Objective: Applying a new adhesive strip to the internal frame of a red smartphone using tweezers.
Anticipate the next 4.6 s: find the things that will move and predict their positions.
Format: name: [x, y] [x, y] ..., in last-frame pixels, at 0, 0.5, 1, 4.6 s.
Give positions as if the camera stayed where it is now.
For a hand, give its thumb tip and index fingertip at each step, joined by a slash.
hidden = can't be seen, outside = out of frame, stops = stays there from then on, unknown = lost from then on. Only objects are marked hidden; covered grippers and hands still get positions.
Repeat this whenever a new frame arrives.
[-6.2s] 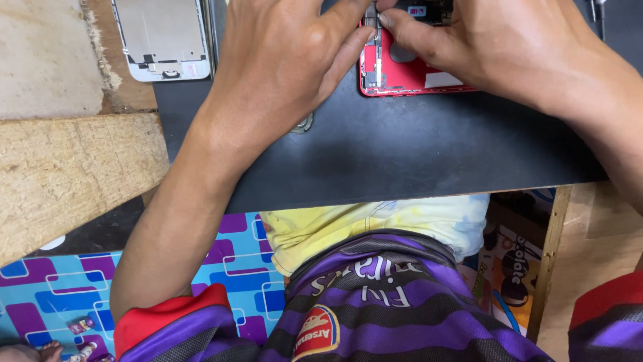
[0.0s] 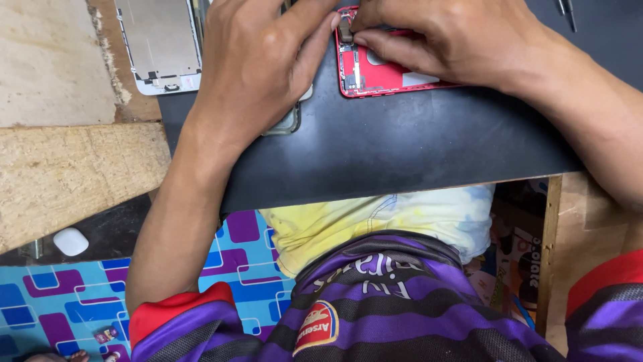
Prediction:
left hand: [329, 16]/outside [333, 20]/outside [327, 18]/outside [318, 23]/[321, 12]

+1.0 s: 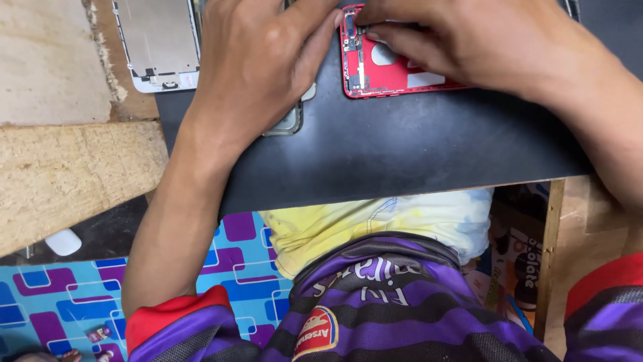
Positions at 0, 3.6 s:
left hand: [332, 13]/outside [322, 17]/[326, 7]

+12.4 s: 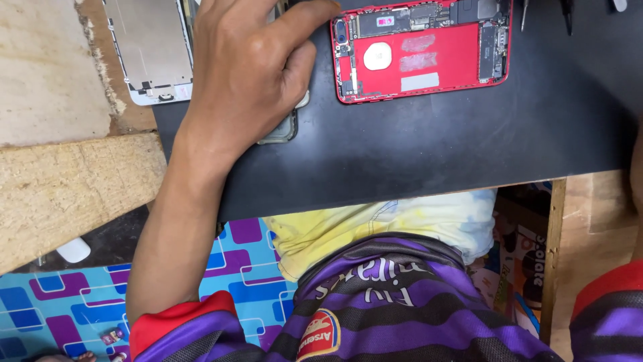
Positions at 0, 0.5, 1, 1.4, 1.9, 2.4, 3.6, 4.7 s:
small silver metal camera bracket: hidden hidden [355, 15] [343, 29] stops
left hand: [306, 34]/[334, 8] [305, 35]/[335, 9] [303, 35]/[335, 7] [303, 35]/[337, 1] [304, 40]/[337, 4] [313, 38]/[335, 24] [332, 51]/[350, 34] [330, 52]/[344, 41]

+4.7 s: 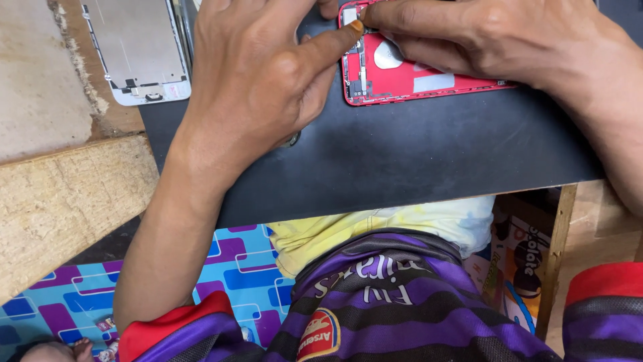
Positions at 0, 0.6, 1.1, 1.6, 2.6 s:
right hand: [406, 37]/[380, 12] [410, 34]/[381, 25] stops

